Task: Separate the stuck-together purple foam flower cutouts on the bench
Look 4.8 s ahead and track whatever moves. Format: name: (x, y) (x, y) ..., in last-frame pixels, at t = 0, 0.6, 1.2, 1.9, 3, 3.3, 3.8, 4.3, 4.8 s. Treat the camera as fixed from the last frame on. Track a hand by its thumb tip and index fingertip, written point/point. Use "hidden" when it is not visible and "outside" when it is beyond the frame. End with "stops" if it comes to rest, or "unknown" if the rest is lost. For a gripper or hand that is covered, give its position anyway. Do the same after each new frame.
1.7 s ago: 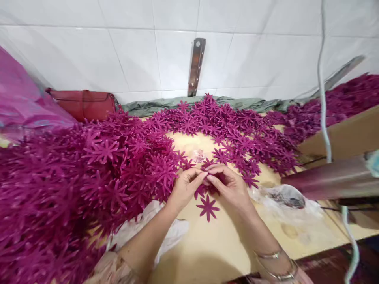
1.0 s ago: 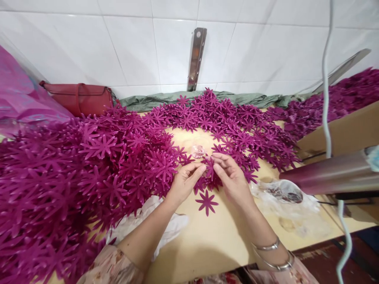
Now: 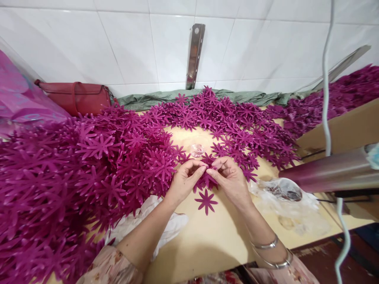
left hand: (205, 167)/(206, 168) (206, 166)/(201, 168) (195, 159)/(192, 155) (195, 159)/(191, 154) (206, 168)/(206, 169) (204, 165)/(201, 168) (207, 167)/(202, 170) (197, 159)/(195, 165) (203, 163)/(201, 167)
right hand: (208, 168)/(214, 167) (206, 172)/(205, 174) (229, 156)/(230, 160) (216, 161)/(218, 155) (213, 165)/(212, 167) (207, 169)/(209, 165) (206, 169)/(206, 170) (231, 157)/(232, 159) (205, 168)/(207, 165)

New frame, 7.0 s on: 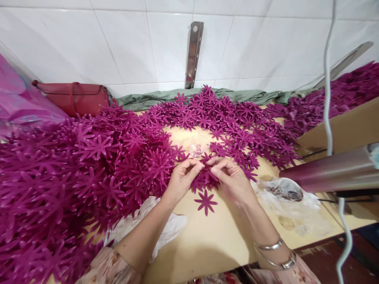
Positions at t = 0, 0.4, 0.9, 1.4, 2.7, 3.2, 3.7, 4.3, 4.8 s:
left hand: (203, 165)/(203, 169) (198, 161)/(198, 162) (202, 165)/(202, 167) (202, 165)/(199, 163) (205, 168)/(205, 167) (204, 167)/(203, 170) (204, 168)/(203, 168) (196, 165)/(195, 166) unknown
right hand: (211, 169)/(215, 171) (231, 156)/(235, 156) (202, 173)/(202, 166) (211, 165)/(209, 168) (208, 167)/(209, 163) (207, 168)/(210, 170) (206, 168)/(207, 169) (217, 163)/(218, 165) (219, 162)/(214, 159)

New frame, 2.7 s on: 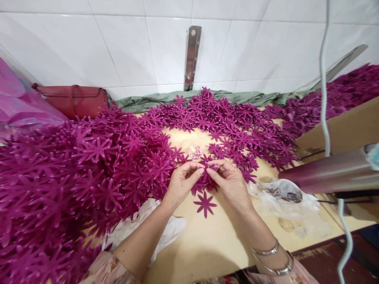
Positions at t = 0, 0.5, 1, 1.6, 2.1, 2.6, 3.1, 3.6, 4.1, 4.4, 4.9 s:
purple foam flower cutout: (205, 204) (205, 204) (205, 204) (205, 204) (205, 204) (205, 204) (205, 204) (205, 204) (187, 183) (184, 173) (179, 180)
small heap of purple foam flowers: (204, 183) (204, 183) (204, 183) (204, 183) (208, 181) (192, 182) (181, 176) (165, 165) (162, 163) (165, 165) (160, 159)
left hand: (203, 170)/(204, 168) (203, 169)/(201, 171) (202, 170)/(202, 170) (195, 166)/(194, 167) unknown
right hand: (207, 169)/(208, 165) (206, 170)/(209, 172) (205, 170)/(206, 170) (216, 165)/(217, 167) (218, 164)/(213, 160) (201, 177)/(193, 168) (200, 175)/(191, 176) (226, 152)/(219, 149) (189, 184)/(189, 188) (191, 174)/(182, 172) (187, 177)/(177, 167)

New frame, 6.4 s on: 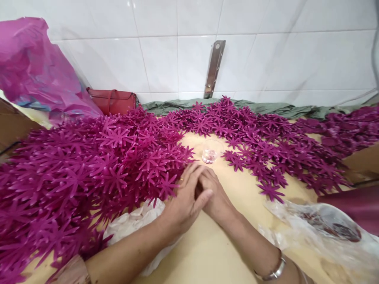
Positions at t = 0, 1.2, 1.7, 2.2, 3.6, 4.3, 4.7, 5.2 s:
white cloth rag: (137, 224) (137, 224) (137, 224) (137, 224) (168, 214) (191, 200) (186, 217) (172, 226)
left hand: (208, 189)/(204, 166) (210, 203)/(221, 188) (232, 220)/(235, 209) (230, 191)/(232, 181) (160, 191)/(168, 174) (174, 213)/(174, 183) (176, 204)/(177, 188) (163, 219)/(170, 202)

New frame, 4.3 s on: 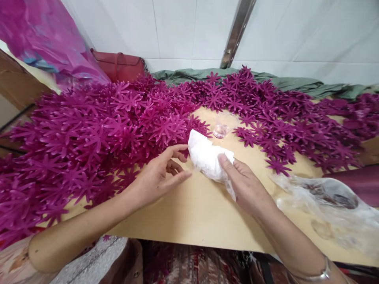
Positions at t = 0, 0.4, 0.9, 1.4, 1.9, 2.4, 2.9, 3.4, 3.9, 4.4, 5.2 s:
white cloth rag: (210, 159) (206, 171) (192, 179) (189, 180) (207, 166) (220, 198) (255, 162) (227, 201) (244, 145) (205, 144) (188, 154)
left hand: (190, 173)/(188, 150) (190, 167)/(190, 155) (176, 179)/(183, 167) (176, 187)/(183, 186) (172, 183)/(174, 175) (171, 188)/(176, 181) (206, 219)/(223, 206) (219, 175)/(224, 159) (193, 153)/(191, 136) (183, 141)/(183, 129) (181, 136)/(182, 129)
right hand: (218, 156)/(205, 157) (213, 162)/(209, 160) (215, 187)/(205, 176) (192, 185)/(184, 172) (197, 186)/(192, 165) (224, 216)/(209, 186) (254, 176)/(238, 155) (228, 227)/(216, 195) (235, 157)/(226, 142) (202, 156)/(191, 143) (178, 167)/(170, 153)

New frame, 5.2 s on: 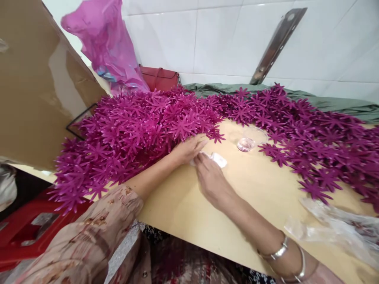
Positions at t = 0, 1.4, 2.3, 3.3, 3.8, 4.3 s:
white cloth rag: (211, 160) (224, 185) (220, 182) stops
clump of purple foam flowers: hidden (308, 154) (306, 148) (302, 152) (299, 149) (304, 138)
left hand: (205, 142)/(206, 136) (247, 171)/(251, 174) (236, 176)/(245, 177) unknown
right hand: (198, 171)/(192, 157) (217, 198)/(209, 204) (303, 142)/(298, 139) (281, 154)/(288, 151) (303, 155)/(305, 146) (311, 142)/(317, 125)

